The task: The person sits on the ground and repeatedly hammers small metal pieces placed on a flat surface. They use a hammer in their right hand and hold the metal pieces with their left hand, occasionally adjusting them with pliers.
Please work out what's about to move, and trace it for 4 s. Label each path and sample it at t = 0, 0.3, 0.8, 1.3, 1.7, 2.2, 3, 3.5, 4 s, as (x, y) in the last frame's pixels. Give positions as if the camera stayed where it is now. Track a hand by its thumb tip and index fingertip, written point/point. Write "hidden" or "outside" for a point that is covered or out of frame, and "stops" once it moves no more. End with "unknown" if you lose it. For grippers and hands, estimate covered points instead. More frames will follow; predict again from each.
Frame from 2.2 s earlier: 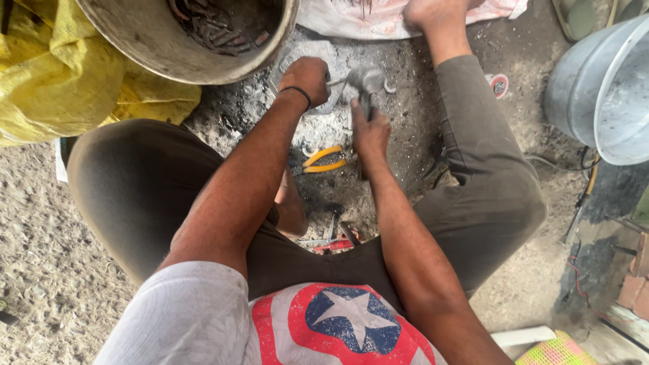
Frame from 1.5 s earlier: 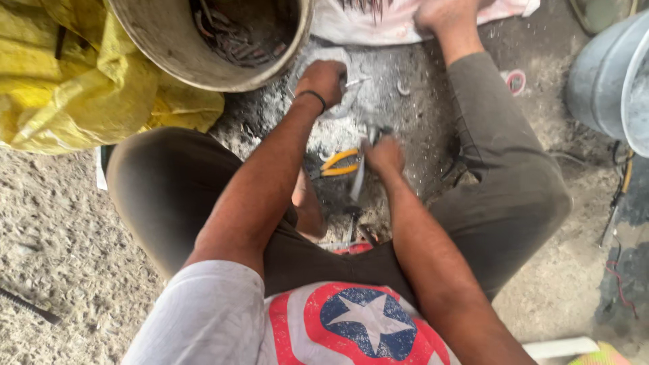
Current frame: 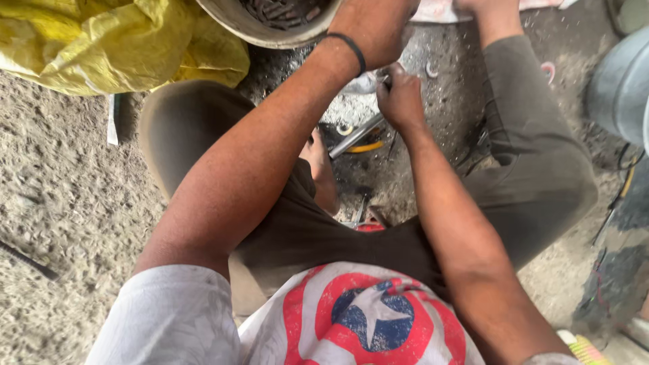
short gray metal rod: (382, 78) (387, 74) (393, 71) (399, 67) (400, 66) (399, 57) (412, 25) (424, 2) (472, 51)
left hand: (407, 27)/(404, 18) (407, 30)/(399, 23) (403, 41)/(406, 19) (403, 40)/(399, 30) (401, 46)/(395, 34) (399, 43)/(389, 36) outside/(414, 6) outside/(427, 8) (432, 45)/(435, 38)
right hand: (386, 77)/(386, 70) (387, 74)/(390, 72) (387, 75)/(393, 72) (390, 78)/(396, 69) (394, 73)/(400, 64) (400, 66)/(408, 51) (405, 56)/(397, 76) (390, 91)/(396, 101) (458, 75)/(457, 85)

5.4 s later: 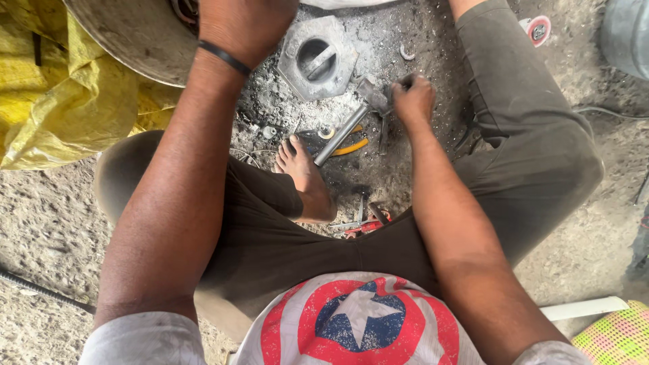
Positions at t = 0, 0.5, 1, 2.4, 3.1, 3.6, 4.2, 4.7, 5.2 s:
steel hammer: (351, 122) (350, 135) (354, 132) (388, 128) (408, 78) (435, 59) (417, 67) (417, 44) (407, 39)
right hand: (396, 82)/(402, 81) (364, 91)/(376, 92) (375, 111)/(373, 108) (375, 109)/(380, 102) (365, 79)/(370, 90) (383, 70)/(392, 79) (375, 74)/(379, 87) (372, 67)/(382, 88) (370, 71)/(383, 88)

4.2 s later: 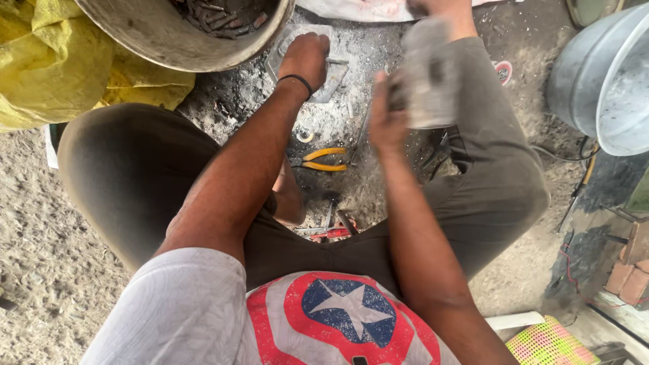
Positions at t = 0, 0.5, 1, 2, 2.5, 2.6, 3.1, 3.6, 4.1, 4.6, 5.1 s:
steel hammer: (420, 83) (424, 63) (414, 56) (405, 62) (380, 66) (420, 59) (413, 59) (396, 59) (385, 64) (360, 81) (356, 85)
left hand: (316, 56)/(322, 54) (327, 64)/(321, 56) (318, 62)/(321, 51) (326, 67)/(322, 59) (326, 66)/(324, 58) (326, 66)/(322, 59) (325, 67)/(321, 54) (324, 65)/(322, 53) (327, 65)/(323, 51) (321, 59)/(327, 52) (329, 66)/(326, 57)
right hand: (379, 83)/(380, 96) (377, 76)/(382, 98) (373, 79)/(382, 97) (374, 83)/(382, 99) (358, 92)/(366, 102) (379, 81)/(384, 93) (374, 87)/(383, 99) (372, 87)/(380, 92) (360, 97)/(371, 101) (349, 112)/(355, 116) (354, 119)/(353, 120)

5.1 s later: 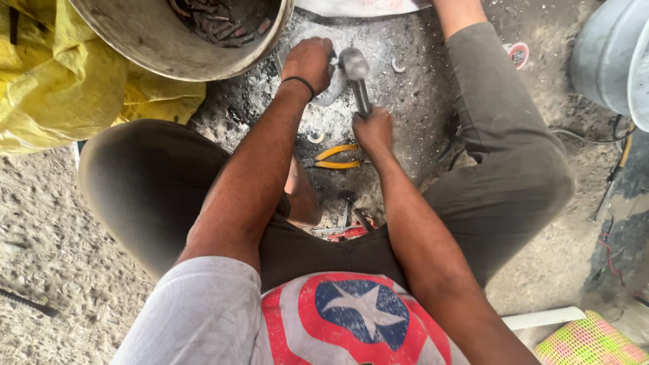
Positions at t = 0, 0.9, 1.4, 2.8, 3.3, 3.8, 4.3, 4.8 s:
steel hammer: (358, 82) (431, 59) (422, 53) (368, 75) (363, 81) (363, 76) (366, 71) (386, 58)
right hand: (359, 116)/(358, 118) (387, 73)/(403, 74) (384, 75)/(388, 88) (354, 108)/(362, 110) (354, 110)/(359, 113) (354, 106)/(361, 112) (357, 101)/(363, 103) (367, 87)/(376, 94)

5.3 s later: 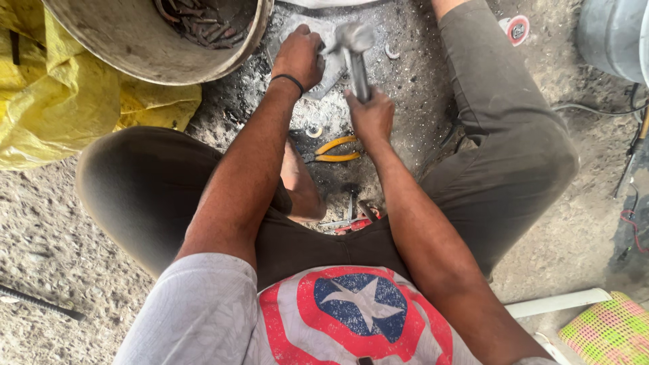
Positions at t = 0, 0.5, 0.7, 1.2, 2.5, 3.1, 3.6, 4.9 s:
steel hammer: (356, 60) (362, 69) (375, 91) (380, 98) stops
yellow-handled pliers: (329, 152) (329, 152) (329, 152) (329, 152) (326, 157) (422, 77) (373, 80) (379, 151)
short gray metal rod: (328, 50) (327, 48) (350, 33) hidden (354, 24) (377, 24) (345, 16) outside
left hand: (317, 58)/(315, 52) (317, 55)/(315, 47) (338, 40)/(339, 32) (336, 49)/(343, 42) (345, 6)/(351, 12) (381, 27)/(376, 1) (351, 14)/(347, 1) outside
right hand: (349, 92)/(360, 97) (343, 106)/(356, 109) (348, 106)/(357, 115) (341, 108)/(345, 119) (333, 164)/(342, 156) (419, 112)/(415, 101) (377, 111)/(371, 101) (379, 171)/(380, 166)

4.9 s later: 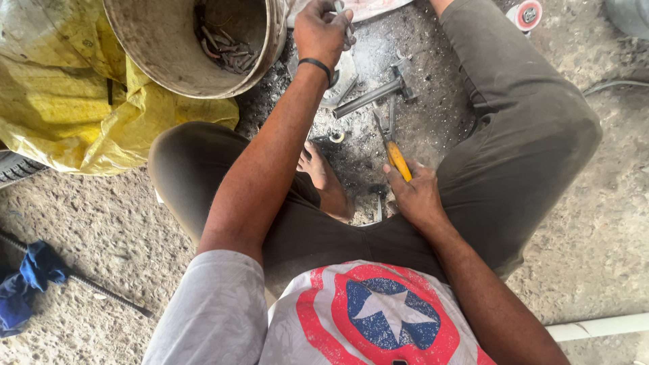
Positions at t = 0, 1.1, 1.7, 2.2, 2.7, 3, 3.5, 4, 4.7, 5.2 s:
steel hammer: (375, 94) (375, 92) (405, 91) (360, 72) (400, 70) (359, 64) (359, 76) (359, 84) (364, 65) (361, 88)
yellow-handled pliers: (393, 152) (359, 164) stops
short gray metal rod: (344, 20) (337, 45) (340, 73) (343, 69) (346, 69) (345, 70) (345, 71) (344, 75) (349, 74) (344, 78)
left hand: (347, 11)/(336, 8) (339, 53)/(340, 43) (333, 76)/(331, 73) (332, 75)/(332, 72) (329, 77)/(335, 71) (333, 75)/(335, 71) (331, 76)/(335, 71) (332, 77)/(334, 70) (337, 77)/(338, 73) (340, 79)/(337, 73)
right hand: (388, 168)/(392, 165) (357, 102)/(364, 99) (397, 106)/(421, 101) (353, 87)/(360, 89) (366, 71)/(377, 84) (363, 93)/(374, 94) (361, 106)/(370, 110) (360, 112)/(368, 114) (365, 91)/(374, 100) (367, 117)/(374, 121)

